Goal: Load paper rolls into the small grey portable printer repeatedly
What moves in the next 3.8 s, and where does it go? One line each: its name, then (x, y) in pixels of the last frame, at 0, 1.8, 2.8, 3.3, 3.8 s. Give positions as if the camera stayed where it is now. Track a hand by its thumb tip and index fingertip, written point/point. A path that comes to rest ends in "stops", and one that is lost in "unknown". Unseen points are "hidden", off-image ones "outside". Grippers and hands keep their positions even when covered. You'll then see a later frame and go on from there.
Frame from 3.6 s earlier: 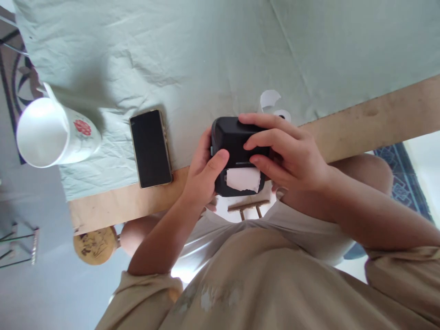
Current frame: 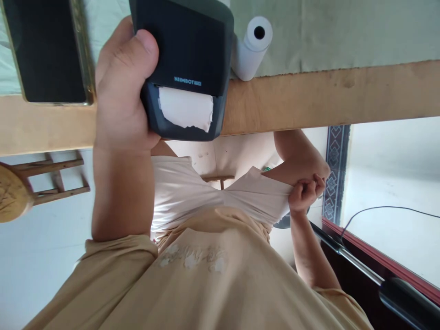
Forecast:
small dark grey portable printer: (186, 72) outside (184, 12) (186, 17) (192, 0)
left hand: (113, 35)/(154, 36) outside outside outside outside
right hand: (298, 181)/(301, 181) (342, 106)/(330, 117) outside outside (392, 133)/(355, 110)

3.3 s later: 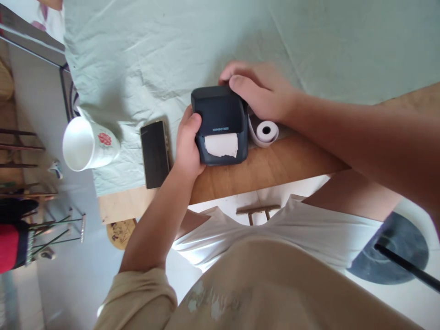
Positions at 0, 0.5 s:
small dark grey portable printer: (220, 126) (222, 117)
right hand: (223, 79)/(222, 94) outside/(414, 144)

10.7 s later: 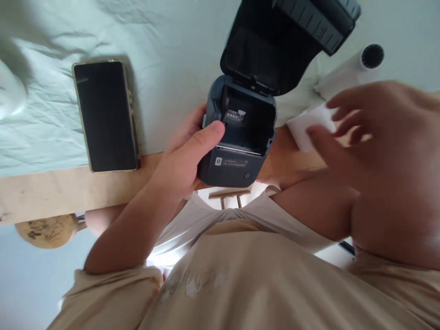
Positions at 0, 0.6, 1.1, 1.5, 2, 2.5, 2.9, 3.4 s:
white paper roll with narrow black core: (315, 126) (366, 132) (266, 117) (259, 109) (241, 119) (246, 123) (246, 129) (245, 133)
left hand: (228, 114)/(233, 112) (227, 109)/(232, 111) (229, 111)/(232, 114) (224, 120)/(228, 111) (227, 117)/(231, 112) (234, 125)/(235, 115) (228, 128)/(233, 112) (229, 121)/(233, 114)

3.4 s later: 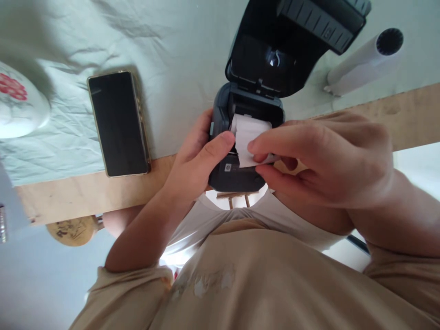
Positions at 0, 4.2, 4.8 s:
left hand: (235, 123)/(239, 115) (234, 125)/(230, 109) (233, 130)/(237, 114)

